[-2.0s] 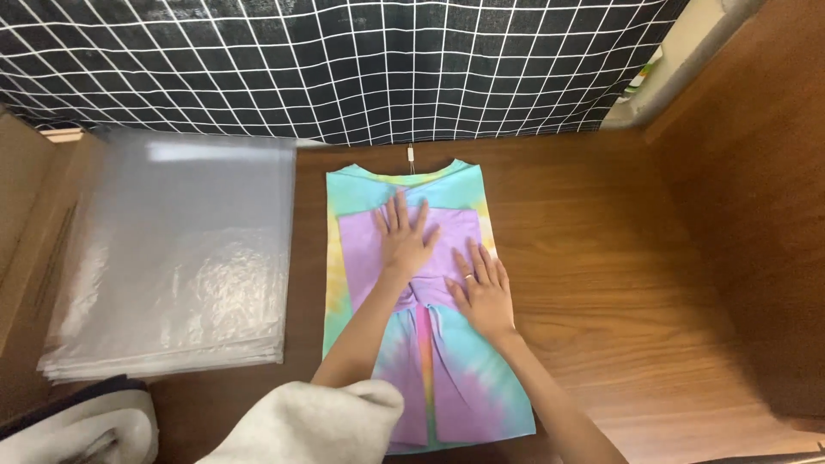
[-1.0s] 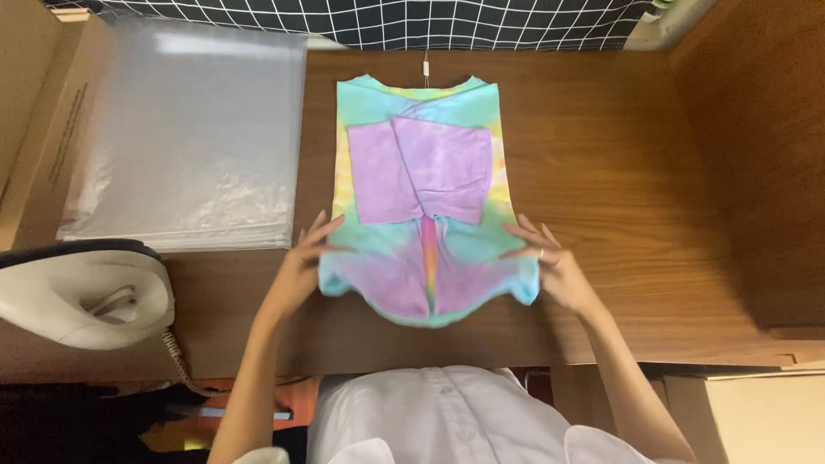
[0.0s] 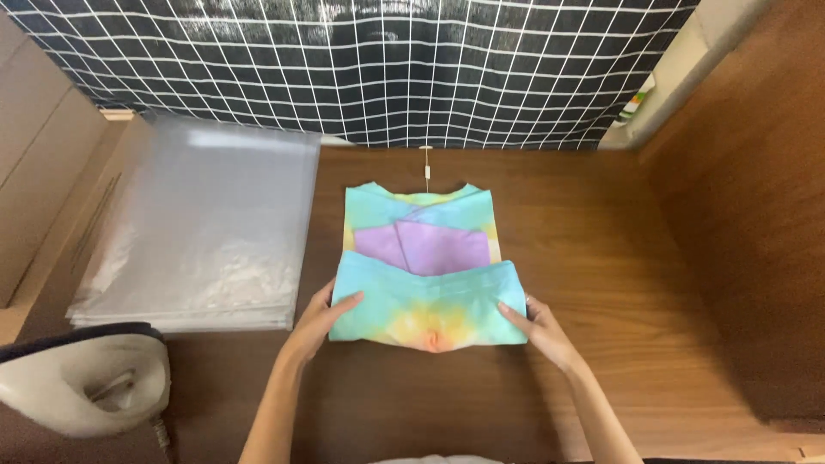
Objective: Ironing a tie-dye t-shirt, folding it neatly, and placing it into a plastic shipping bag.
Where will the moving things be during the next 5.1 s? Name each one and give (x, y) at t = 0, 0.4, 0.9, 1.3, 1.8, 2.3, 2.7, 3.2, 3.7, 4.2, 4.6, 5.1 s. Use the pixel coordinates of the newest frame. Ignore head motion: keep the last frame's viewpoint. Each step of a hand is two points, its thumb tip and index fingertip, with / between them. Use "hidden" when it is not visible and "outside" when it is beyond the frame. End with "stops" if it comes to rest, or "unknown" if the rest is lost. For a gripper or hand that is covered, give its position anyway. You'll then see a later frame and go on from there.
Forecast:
tie-dye t-shirt with hang tag: (425, 268) (425, 253) (427, 217) (427, 222) (421, 217) (429, 249) (429, 249) (429, 249) (429, 249) (427, 248) (439, 299) (441, 304)
left hand: (373, 293)/(357, 270) (355, 235)/(355, 233) (356, 170)/(363, 179) (369, 151)/(351, 161) (373, 183)/(366, 163) (407, 237)/(402, 217) (410, 248)/(402, 232) (428, 171)/(414, 168) (431, 101)/(436, 123) (431, 247)/(439, 230) (429, 306)/(459, 288) (433, 291)/(434, 267)
right hand: (498, 305)/(493, 302) (506, 248)/(495, 236) (490, 166)/(482, 164) (491, 182)/(498, 182) (456, 192)/(460, 185) (447, 233)/(458, 213) (452, 248)/(460, 224) (469, 216)/(474, 194) (469, 213)/(477, 189) (470, 228)/(479, 206) (488, 285)/(497, 257) (503, 295)/(501, 287)

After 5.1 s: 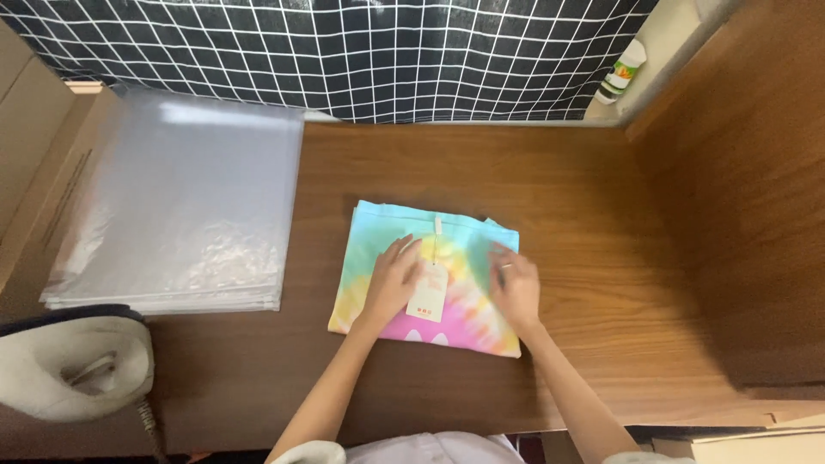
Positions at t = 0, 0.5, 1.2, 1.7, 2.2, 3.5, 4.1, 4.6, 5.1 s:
tie-dye t-shirt with hang tag: (429, 277) (428, 273) (441, 256) (476, 255) (563, 267) (568, 261) stops
clear plastic zip bag: hidden hidden (188, 206) (199, 206) (357, 222) (323, 221) (329, 233) (361, 269) (373, 251)
left hand: (421, 265)/(422, 241) (433, 265)/(421, 239) (274, 267)/(250, 248) (295, 216)/(285, 225) (462, 206)/(449, 201) (470, 248)/(465, 243) (409, 189)/(407, 187) (289, 166)/(286, 172) (371, 251)/(339, 216)
right hand: (492, 267)/(489, 260) (499, 234)/(511, 213) (411, 248)/(409, 226) (444, 239)/(449, 219) (541, 234)/(551, 235) (467, 247)/(462, 255) (481, 228)/(482, 245) (524, 228)/(516, 248) (534, 247)/(535, 245)

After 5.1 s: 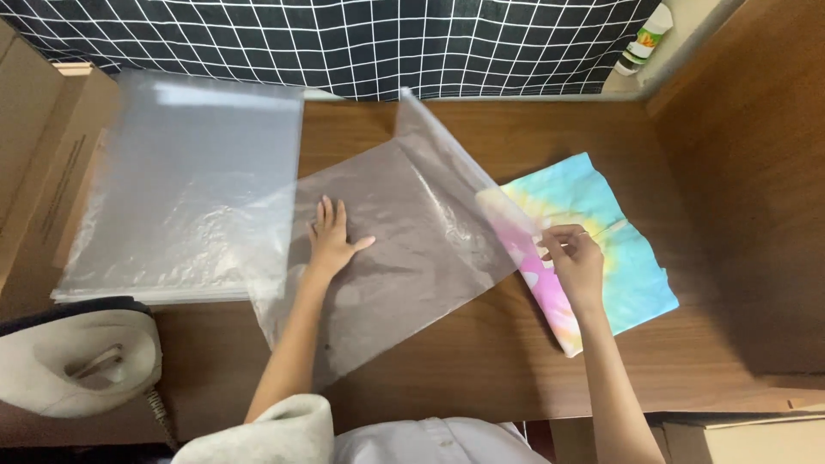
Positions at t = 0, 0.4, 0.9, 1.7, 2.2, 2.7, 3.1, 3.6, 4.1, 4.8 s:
tie-dye t-shirt with hang tag: (580, 250) (580, 250) (580, 250) (580, 250) (580, 250) (580, 250) (579, 249) (543, 221) (514, 185) (511, 194)
clear plastic zip bag: (376, 241) (350, 239) (347, 217) (332, 207) (314, 204) (316, 201) (337, 205) (329, 188) (329, 189) (330, 196)
left hand: (375, 239)/(341, 203) (356, 227)/(357, 194) (335, 199)/(319, 181) (434, 227)/(422, 225) (423, 222)/(404, 220) (420, 225)/(413, 227) (448, 228)/(444, 232) (447, 202)/(442, 208) (453, 225)/(452, 209) (449, 290)/(455, 269)
right hand: (547, 238)/(547, 235) (481, 254)/(483, 249) (466, 261)/(467, 263) (430, 247)/(447, 267) (430, 256)/(430, 250) (434, 226)/(430, 230) (551, 252)/(552, 227) (508, 227)/(512, 202) (478, 186)/(488, 164) (515, 258)/(513, 268)

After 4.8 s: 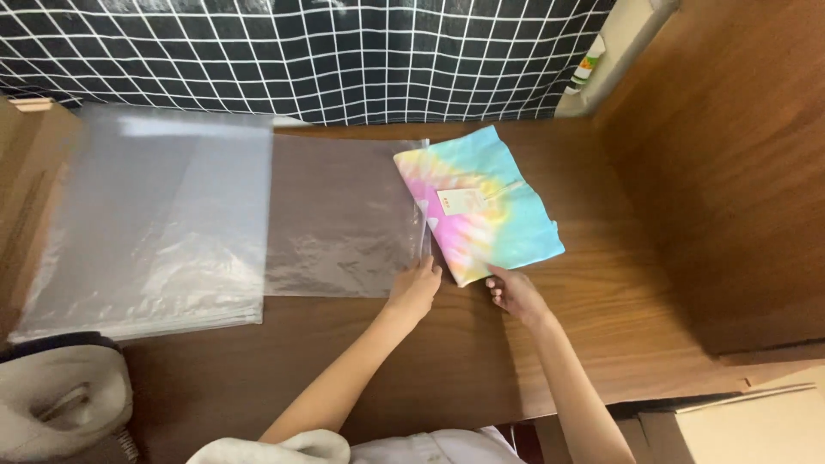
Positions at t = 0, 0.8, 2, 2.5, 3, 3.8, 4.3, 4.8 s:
tie-dye t-shirt with hang tag: (480, 205) (456, 208) (444, 215) (447, 221) (442, 299) (424, 352) (392, 311) (376, 254)
clear plastic zip bag: (307, 217) (301, 220) (323, 244) (328, 250) (358, 236) (352, 257) (378, 235) (381, 223)
left hand: (428, 300)/(432, 280) (421, 277)/(431, 273) (463, 272)/(464, 256) (467, 239)/(461, 224) (463, 314)/(461, 298) (477, 344)/(459, 316) (428, 283)/(417, 261) (416, 242)/(410, 221)
right hand: (487, 265)/(487, 274) (431, 250)/(425, 253) (487, 260)/(490, 265) (522, 273)/(535, 269) (535, 262)/(542, 254) (482, 271)/(480, 276) (498, 292)/(497, 299) (501, 284)/(499, 291)

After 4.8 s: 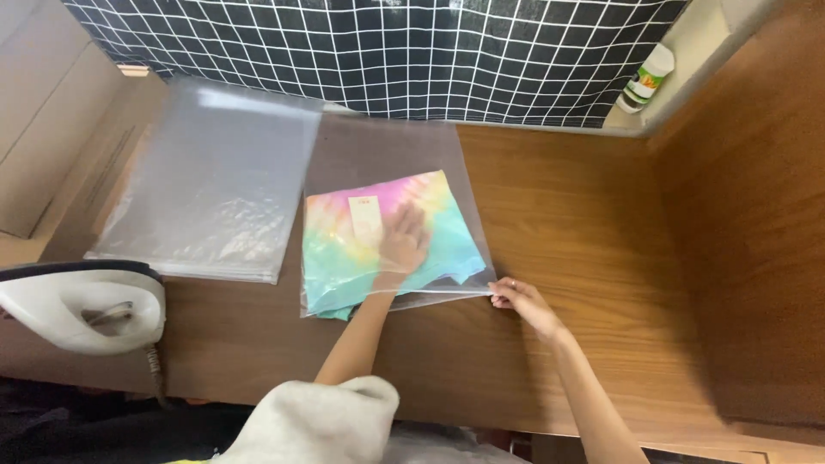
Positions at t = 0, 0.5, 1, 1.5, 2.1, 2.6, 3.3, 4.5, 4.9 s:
tie-dye t-shirt with hang tag: (387, 240) (385, 207) (391, 150) (399, 178) stops
clear plastic zip bag: (387, 209) (388, 203) (398, 189) (399, 206) (382, 224) (387, 227) (397, 226) (411, 225) (413, 228)
left hand: (425, 235)/(423, 213) (421, 245)/(416, 217) (425, 185)/(419, 163) (445, 247)/(443, 242) (432, 329)/(450, 329) (465, 339)/(461, 353) (479, 326)/(477, 344) (376, 310)/(381, 316) (325, 326)/(333, 333)
right hand: (493, 288)/(490, 294) (477, 272)/(479, 285) (491, 276)/(497, 290) (486, 284)/(486, 305) (448, 312)/(444, 323) (458, 334)/(456, 345) (482, 313)/(480, 327) (525, 303)/(541, 321) (543, 300)/(554, 321)

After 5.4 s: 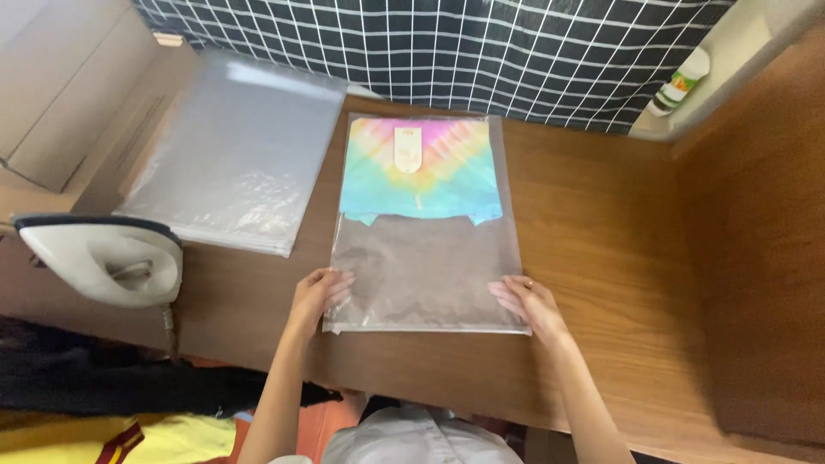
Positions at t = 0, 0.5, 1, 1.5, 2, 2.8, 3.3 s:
tie-dye t-shirt with hang tag: (420, 169) (424, 178) (430, 175) (442, 182) (429, 248) (393, 238) (330, 233)
clear plastic zip bag: (424, 222) (427, 233) (431, 227) (445, 179) (432, 255) (395, 242) (331, 236)
left hand: (342, 270)/(345, 270) (340, 251)/(345, 254) (348, 207)/(347, 212) (322, 152)/(327, 157) (303, 260)/(322, 280) (305, 224)/(313, 225) (265, 217)/(253, 201)
right hand: (505, 277)/(502, 279) (512, 259)/(508, 264) (525, 226)/(524, 230) (588, 179)/(583, 189) (559, 271)/(547, 285) (483, 260)/(478, 257) (451, 268)/(457, 251)

